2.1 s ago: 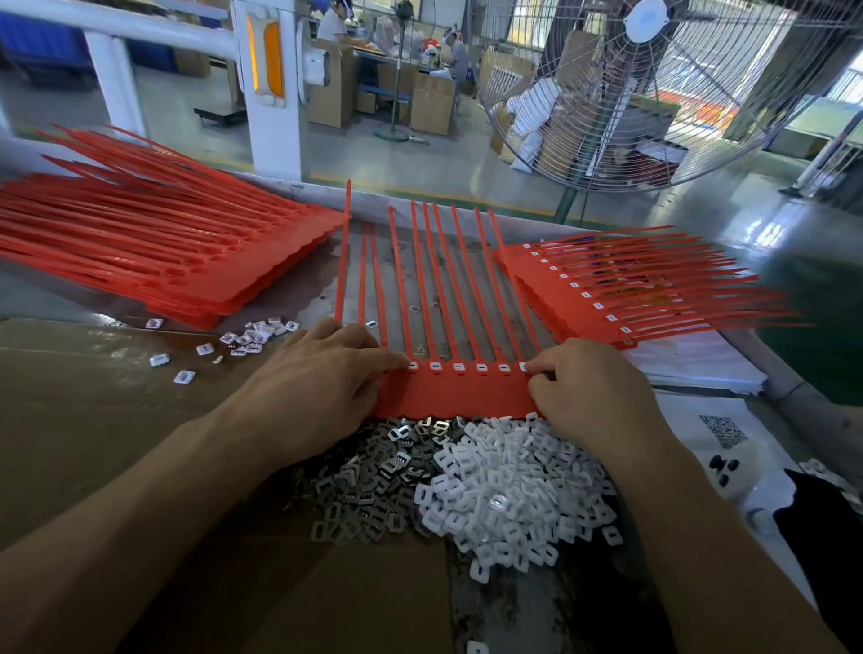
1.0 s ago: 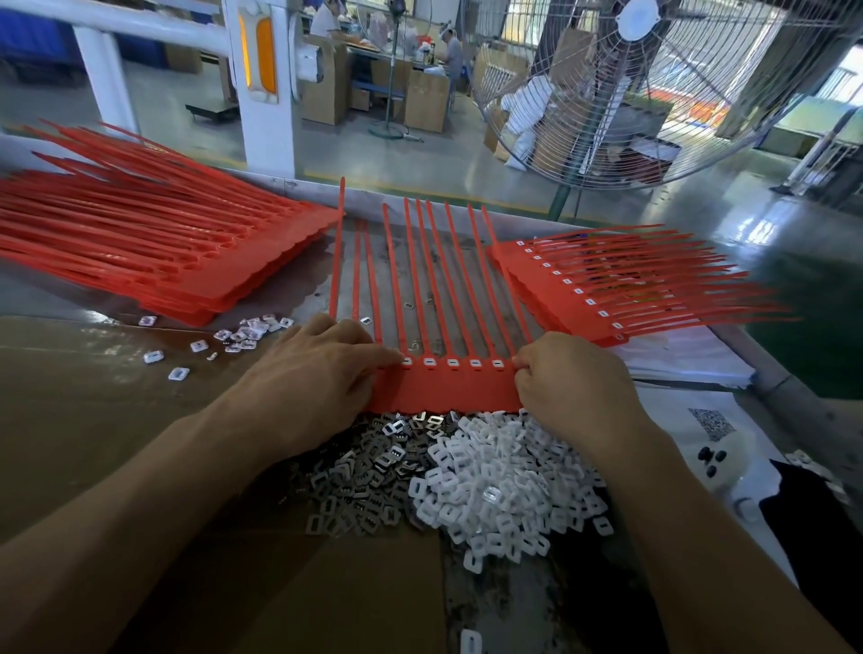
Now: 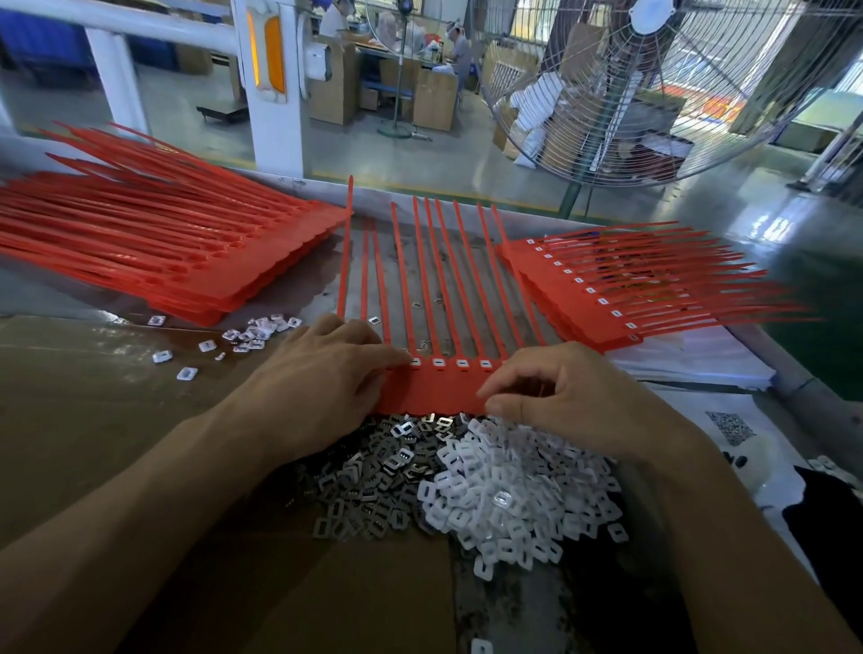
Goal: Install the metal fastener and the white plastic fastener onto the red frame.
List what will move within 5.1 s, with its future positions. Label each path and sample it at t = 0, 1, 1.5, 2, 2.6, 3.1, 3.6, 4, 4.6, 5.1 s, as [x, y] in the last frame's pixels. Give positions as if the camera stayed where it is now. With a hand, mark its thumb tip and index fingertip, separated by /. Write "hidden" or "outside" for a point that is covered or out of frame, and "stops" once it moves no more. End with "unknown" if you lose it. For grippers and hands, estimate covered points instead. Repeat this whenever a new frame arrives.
white plastic fastener: [529, 364] [529, 364] [529, 364] [529, 364] [529, 364] [529, 364] [529, 360] [531, 354] [536, 343] [535, 342]
white plastic fastener: hidden [539, 343] [560, 355] [555, 359] [551, 362] [551, 363] [551, 354] [553, 347] hidden hidden
right hand: [485, 404]/[479, 398] [546, 330]/[539, 341] [564, 338]/[559, 353] [560, 341]/[554, 354] [550, 349]/[551, 354] [554, 345]/[554, 359] [553, 342]/[556, 355] [556, 333]/[552, 345] [546, 322]/[538, 327] [531, 329]/[528, 350]

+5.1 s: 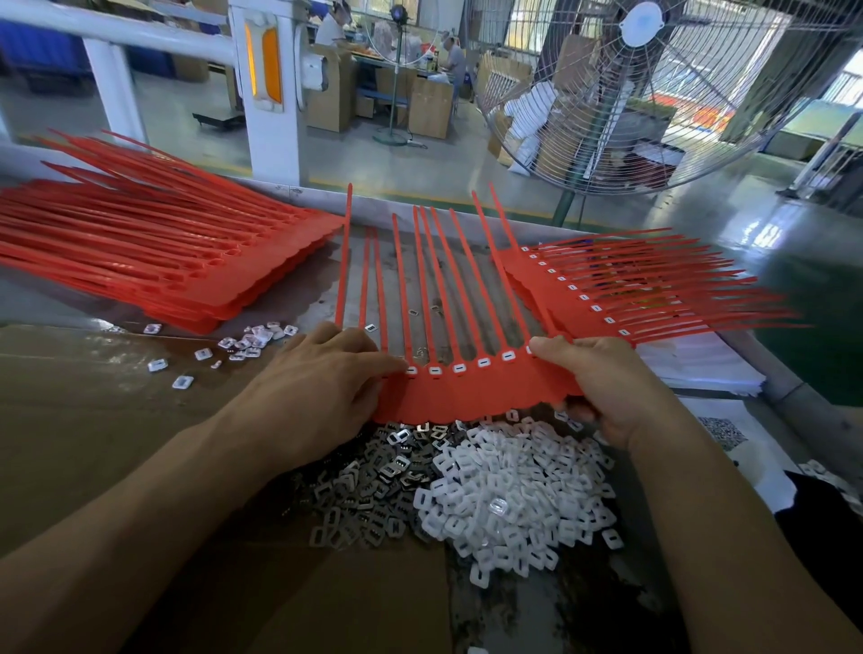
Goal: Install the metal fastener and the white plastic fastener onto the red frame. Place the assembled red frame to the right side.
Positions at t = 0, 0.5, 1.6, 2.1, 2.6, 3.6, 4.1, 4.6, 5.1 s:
red plastic seal frame: [446, 376] [458, 356] [469, 315] [564, 287] stops
red plastic seal frame: hidden hidden hidden hidden [261, 251] [256, 249] [308, 257] [406, 272] [438, 293]
white plastic fastener: [530, 349] [546, 325] [537, 307] hidden hidden hidden hidden hidden hidden
left hand: [390, 374]/[418, 348] [403, 378]/[419, 337] [411, 363]/[415, 306] [402, 365]/[414, 322] [393, 357]/[399, 323] [264, 275]/[284, 264] unknown
right hand: [526, 336]/[523, 357] [549, 317]/[538, 335] [565, 299]/[558, 315] [603, 320]/[596, 322] [594, 332]/[587, 336] [516, 336]/[506, 348] [517, 295]/[470, 340] [524, 295]/[457, 346] [527, 326]/[540, 313]

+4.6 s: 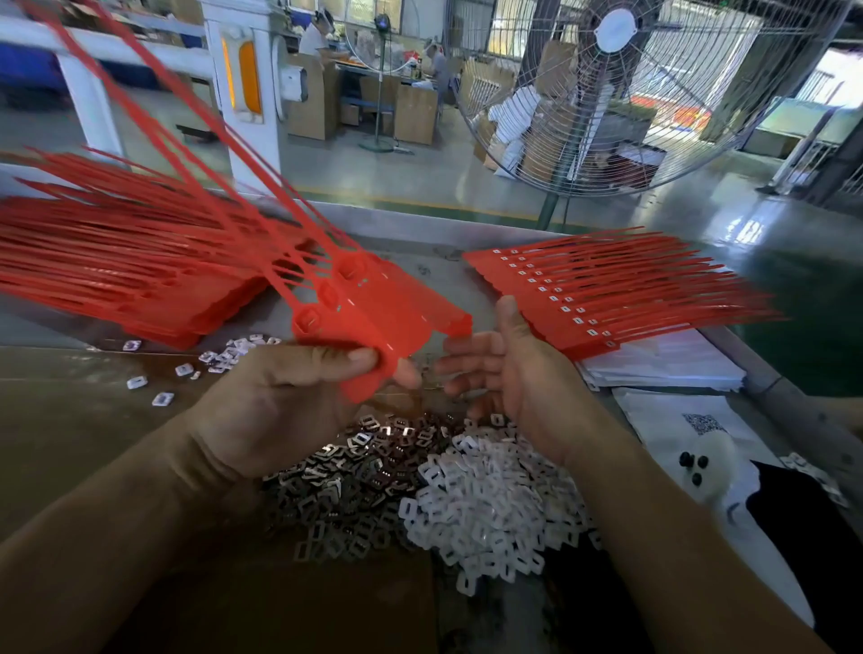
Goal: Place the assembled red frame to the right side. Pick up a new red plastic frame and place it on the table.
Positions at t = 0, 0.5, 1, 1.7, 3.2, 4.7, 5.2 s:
red plastic seal frame: [375, 286] [417, 302] [420, 336] [425, 319] [414, 366] stops
small metal fastener: hidden hidden hidden hidden hidden [383, 359] [319, 355]
left hand: [382, 366]/[412, 377] [337, 324]/[380, 318] [336, 342]/[342, 296] [328, 333]/[320, 276] [329, 394]/[336, 354] [382, 376]/[385, 355] [321, 353]/[321, 347]
right hand: [502, 301]/[440, 354] [509, 331]/[521, 318] [520, 345]/[525, 326] [528, 346]/[530, 340] [347, 473]/[342, 446] [394, 355]/[389, 337] [390, 355]/[386, 358]

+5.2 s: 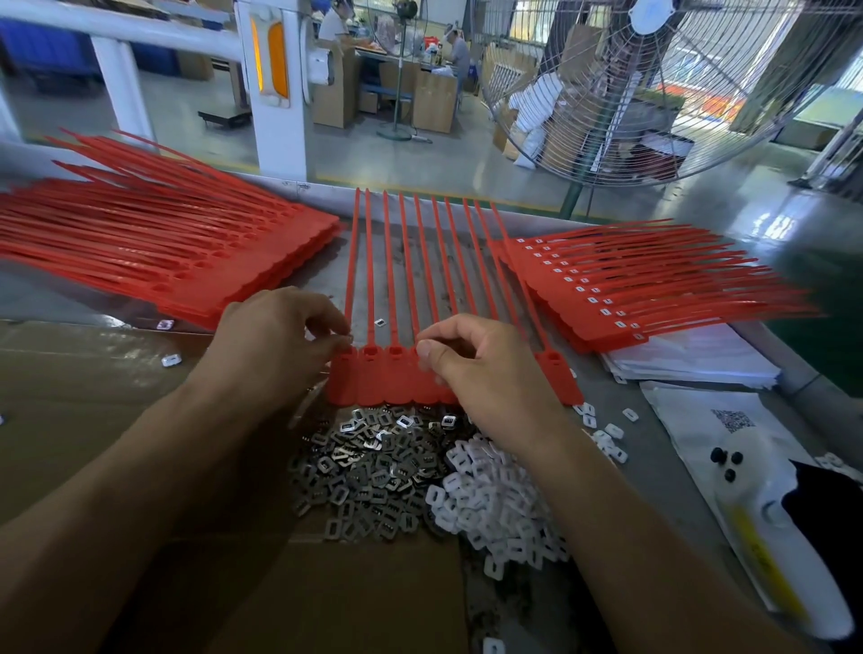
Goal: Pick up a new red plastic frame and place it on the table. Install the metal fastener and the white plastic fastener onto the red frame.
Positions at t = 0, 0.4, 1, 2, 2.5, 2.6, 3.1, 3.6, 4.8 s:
small metal fastener: hidden hidden hidden [384, 415] [410, 337] [411, 336] [413, 333] [370, 346] [371, 351]
left hand: [350, 337]/[350, 330] [347, 347]/[347, 339] [314, 336]/[342, 339] [348, 329]/[380, 330] [407, 349]/[415, 333] [411, 348]/[416, 329] [408, 344]/[411, 329] [373, 342]/[368, 338] [354, 337]/[374, 335]
right hand: [420, 340]/[415, 343] [418, 347]/[411, 350] [383, 422]/[390, 410] [388, 409]/[390, 412] [417, 339]/[415, 339] [420, 337]/[414, 341] [428, 325]/[415, 338] [424, 330]/[415, 340] [379, 430]/[379, 421]

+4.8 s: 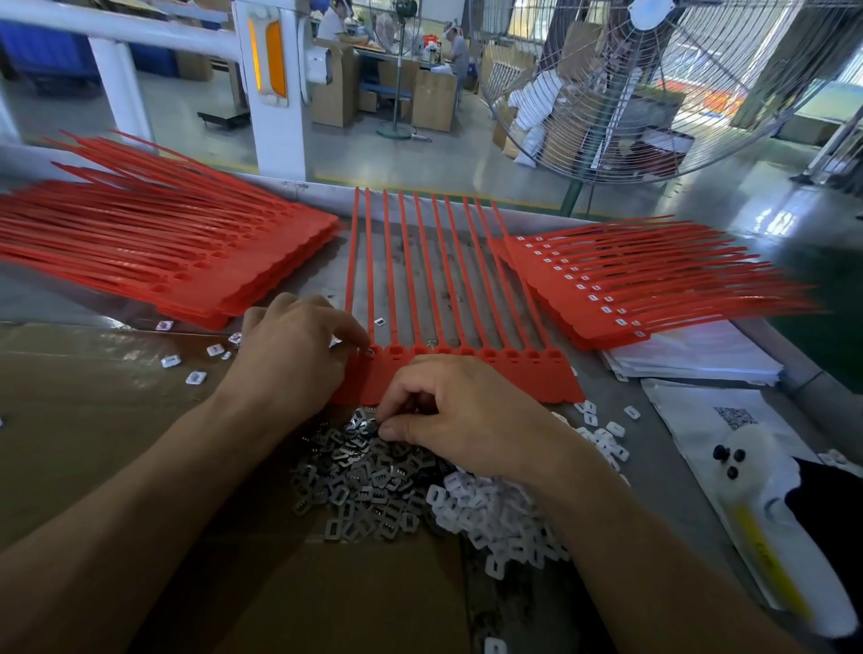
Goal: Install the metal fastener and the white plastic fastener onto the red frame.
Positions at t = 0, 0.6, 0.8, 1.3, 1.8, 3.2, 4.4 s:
small metal fastener: hidden [384, 415] [388, 399] [416, 334] stops
left hand: [353, 337]/[373, 335] [338, 329]/[369, 326] [341, 327]/[368, 325] [414, 356]/[411, 326] [408, 351]/[413, 338] [401, 339]/[421, 331] [400, 336]/[420, 324]
right hand: [378, 430]/[378, 421] [385, 399]/[383, 406] [392, 385]/[388, 395] [424, 327]/[416, 343] [418, 333]/[410, 347] [417, 337]/[406, 356] [420, 336]/[405, 348]

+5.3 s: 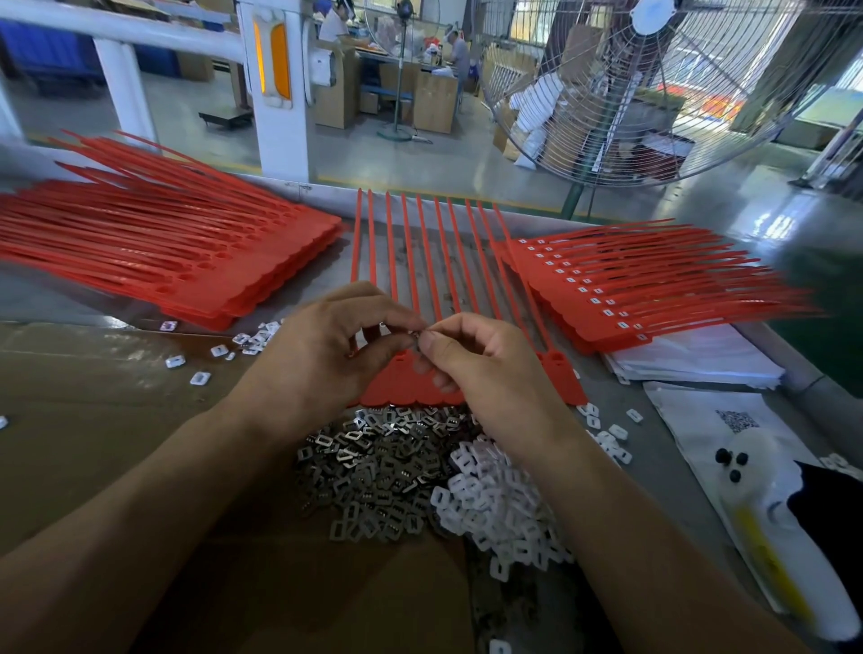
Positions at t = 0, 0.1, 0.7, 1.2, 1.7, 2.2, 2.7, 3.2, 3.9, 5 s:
small metal fastener: [417, 334] [415, 336] [395, 341] [377, 331] [401, 349] stops
small metal fastener: hidden hidden [457, 324] [457, 322] [442, 331] [447, 324] [438, 338] [424, 350] stops
left hand: [408, 341]/[429, 325] [409, 343]/[427, 328] [394, 343]/[396, 335] [370, 325]/[377, 322] [400, 341]/[401, 337] [392, 343]/[400, 336] [389, 341]/[399, 329] [394, 349]/[403, 337] stops
right hand: [424, 332]/[413, 344] [424, 332]/[414, 344] [465, 314]/[459, 320] [465, 319]/[461, 316] [446, 331]/[440, 316] [463, 325]/[448, 319] [443, 329]/[438, 338] [428, 338]/[424, 342] [423, 339]/[421, 341] [434, 351]/[420, 352]

